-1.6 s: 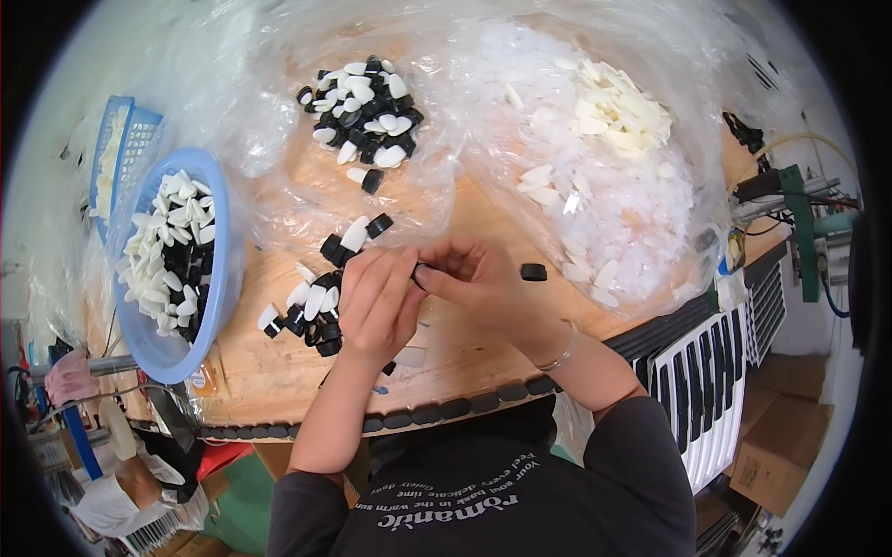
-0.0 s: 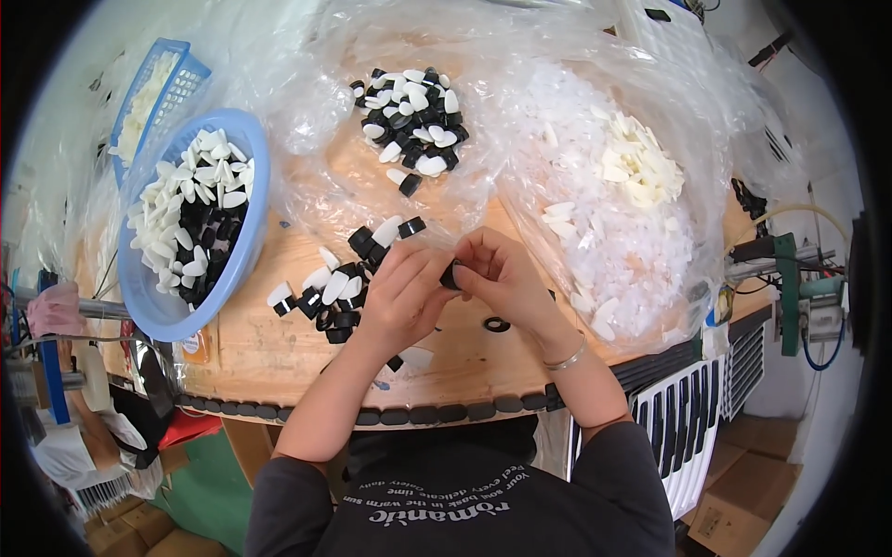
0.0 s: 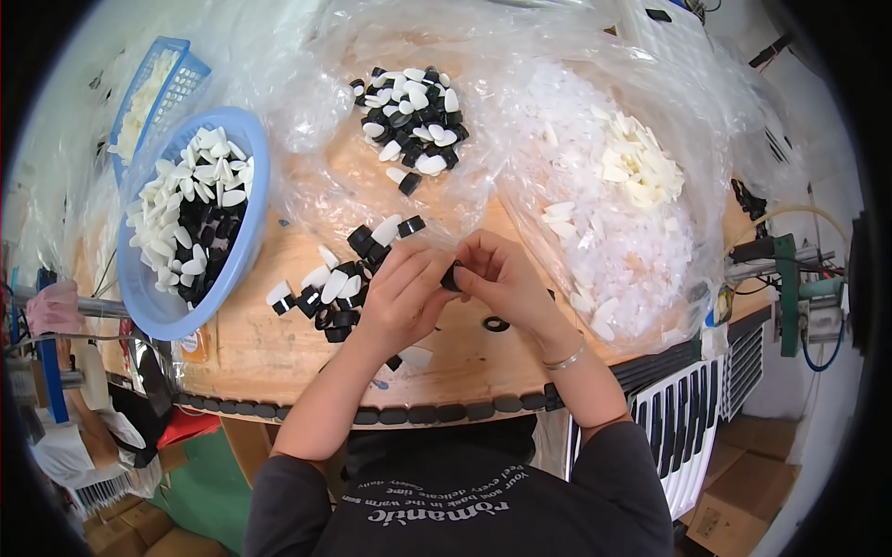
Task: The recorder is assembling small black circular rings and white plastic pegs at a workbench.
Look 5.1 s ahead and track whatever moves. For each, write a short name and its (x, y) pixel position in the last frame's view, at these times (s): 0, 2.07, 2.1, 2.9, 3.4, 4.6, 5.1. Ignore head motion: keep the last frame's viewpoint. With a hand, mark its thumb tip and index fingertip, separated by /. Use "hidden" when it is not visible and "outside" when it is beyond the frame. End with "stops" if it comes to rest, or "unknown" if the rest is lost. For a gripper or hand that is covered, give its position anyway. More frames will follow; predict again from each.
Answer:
black ring: (411, 226) (411, 226) (411, 226) (415, 238) (426, 284) (446, 279) (451, 255)
black ring: (496, 324) (496, 324) (496, 324) (467, 308) (465, 282) (469, 272) (469, 272)
left hand: (452, 288)/(449, 251) (494, 328)/(499, 308) (495, 327)/(501, 308) (409, 249)/(412, 231) (411, 301)/(408, 279) (441, 290)/(450, 263) (452, 270)/(449, 243)
right hand: (451, 270)/(456, 259) (430, 465)/(505, 227) (476, 409)/(492, 248) (470, 320)/(471, 302) (464, 295)/(468, 278) (481, 254)/(480, 248) (464, 262)/(462, 247)

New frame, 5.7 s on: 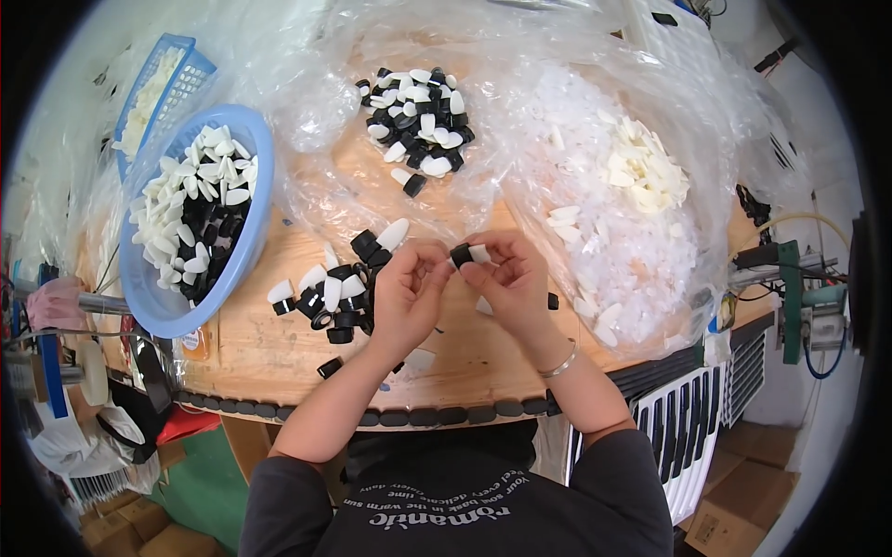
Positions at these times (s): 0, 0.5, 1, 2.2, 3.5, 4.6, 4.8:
black ring: (461, 256) (462, 266) (450, 265) (468, 268) (458, 278) (409, 244) (423, 252)
white plastic peg: (479, 253) (462, 266) (454, 267) (466, 268) (457, 277) (403, 256) (414, 263)
left hand: (445, 266)/(443, 257) (444, 271)/(454, 257) (438, 267)/(444, 254) (445, 280)/(447, 270) (451, 283)/(456, 270) (416, 264)/(402, 222) (427, 269)/(416, 227)
right hand: (462, 271)/(467, 243) (461, 277)/(478, 262) (469, 271)/(469, 265) (460, 280)/(472, 270) (463, 290)/(468, 273) (590, 217)/(589, 211) (581, 219)/(583, 216)

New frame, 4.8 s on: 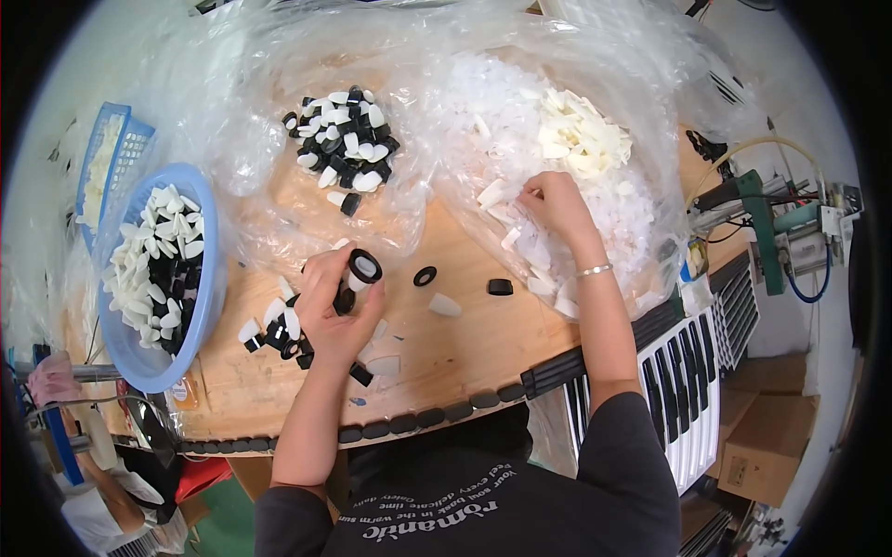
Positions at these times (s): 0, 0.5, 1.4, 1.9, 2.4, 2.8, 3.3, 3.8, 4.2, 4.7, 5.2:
black ring: (365, 266) (373, 264) (382, 269) (396, 277) (407, 281) (404, 286) (404, 287) (361, 263) (374, 271) (383, 272) (395, 273)
translucent plastic insert: hidden (525, 175) (433, 248) (412, 272) (409, 282) (404, 286) (382, 274) (361, 263) (374, 271) (383, 272) hidden
translucent plastic insert: hidden hidden hidden hidden hidden hidden hidden hidden hidden (437, 222) (398, 267)
left hand: (373, 281)/(352, 245) (381, 282)/(361, 245) (383, 284)/(370, 248) (395, 289)/(386, 255) (404, 297)/(399, 263) (403, 296)/(397, 261) (407, 295)/(399, 263) (373, 279)/(353, 245) (378, 285)/(363, 247) (388, 288)/(372, 250) (390, 284)/(383, 254)
right hand: (525, 200)/(527, 197) (525, 178)/(527, 180) (439, 252)/(433, 238) (419, 278)/(428, 269) (407, 296)/(425, 287) (408, 291)/(395, 276) (402, 288)/(391, 276) (476, 177)/(475, 175) (496, 177)/(498, 174) (438, 221)/(439, 212) (407, 268)/(410, 264)

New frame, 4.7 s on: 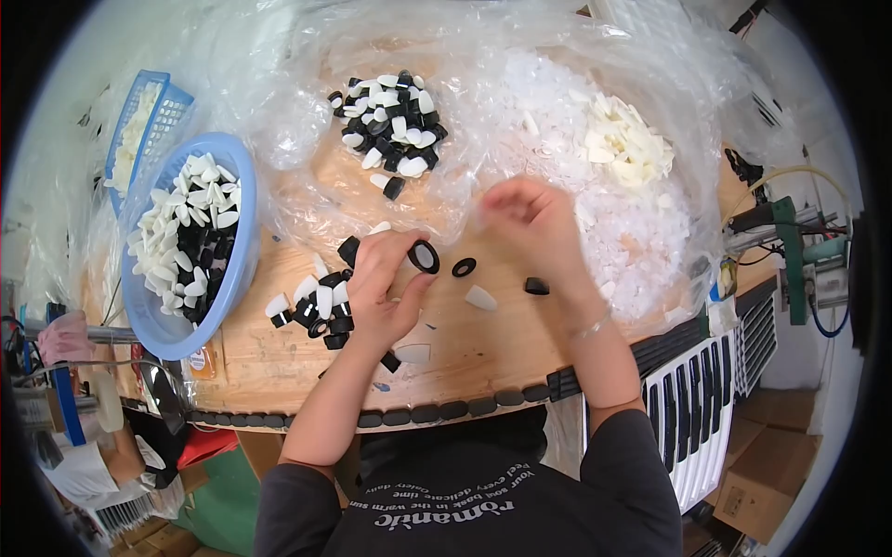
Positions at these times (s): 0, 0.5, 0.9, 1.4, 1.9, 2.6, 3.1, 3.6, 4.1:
black ring: (424, 256) (435, 259) (464, 264) (474, 242) (472, 237) hidden hidden (439, 266) (440, 273)
translucent plastic insert: (482, 212) (439, 253) hidden hidden hidden hidden hidden hidden hidden
left hand: (427, 274)/(416, 234) (429, 270)/(426, 239) (465, 282)/(454, 236) (469, 263)/(463, 235) (472, 264)/(460, 226) (472, 274)/(456, 235) (468, 290)/(461, 246) (456, 287)/(443, 244) (453, 285)/(442, 247)
right hand: (483, 211)/(486, 202) (449, 256)/(452, 252) (468, 249)/(473, 238) (473, 238)/(479, 219) (481, 228)/(479, 205) (469, 236)/(463, 228) (474, 260)/(468, 234) (447, 264)/(449, 245) (442, 268)/(453, 254)

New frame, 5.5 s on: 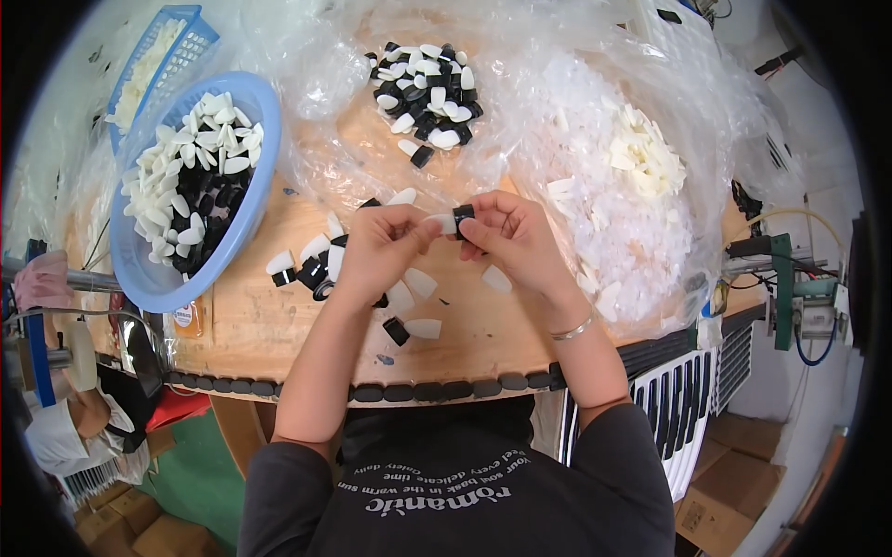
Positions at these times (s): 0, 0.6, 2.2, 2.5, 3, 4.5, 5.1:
black ring: hidden (484, 247) (458, 243) (460, 237) (460, 238) (473, 233) (479, 245)
left hand: (438, 232)/(435, 238) (441, 249)/(443, 233) (460, 256)/(459, 233) (461, 254)/(458, 228) (457, 252)/(461, 227) (450, 235)/(455, 225) (453, 254)/(457, 239)
right hand: (462, 225)/(457, 211) (476, 129)/(487, 105) (481, 244)/(479, 232) (477, 246)/(479, 234) (470, 252)/(467, 235) (469, 248)/(490, 229) (466, 257)/(475, 226)

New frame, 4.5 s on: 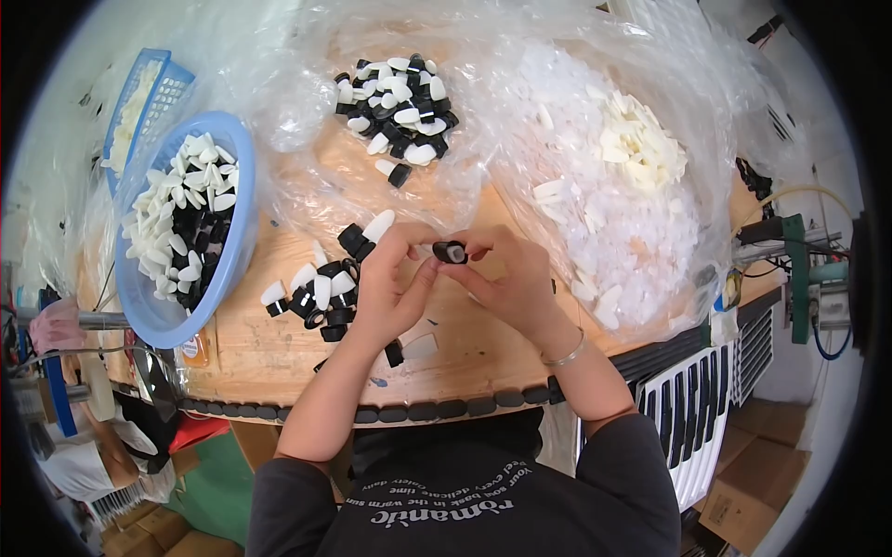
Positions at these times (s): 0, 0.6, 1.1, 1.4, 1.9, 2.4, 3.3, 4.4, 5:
black ring: (450, 252) (457, 265) (454, 268) (454, 267) (391, 239) (416, 241) (462, 290) (445, 260) (448, 264)
white plastic peg: (454, 253) (456, 265) (451, 268) (450, 267) (389, 238) (415, 240) (465, 289) (445, 260) (447, 264)
left hand: (431, 255)/(434, 244) (436, 273)/(438, 258) (445, 277)/(442, 247) (434, 274)/(438, 240) (404, 251)/(381, 211) (422, 256)/(407, 216) (461, 306)/(466, 267) (450, 271)/(437, 239) (448, 276)/(436, 241)
right hand: (450, 267)/(468, 246) (445, 278)/(449, 247) (446, 280)/(451, 252) (439, 272)/(456, 253) (561, 185)/(560, 174) (573, 191)/(572, 183) (470, 257)/(463, 241) (468, 271)/(471, 265) (460, 278)/(463, 259)

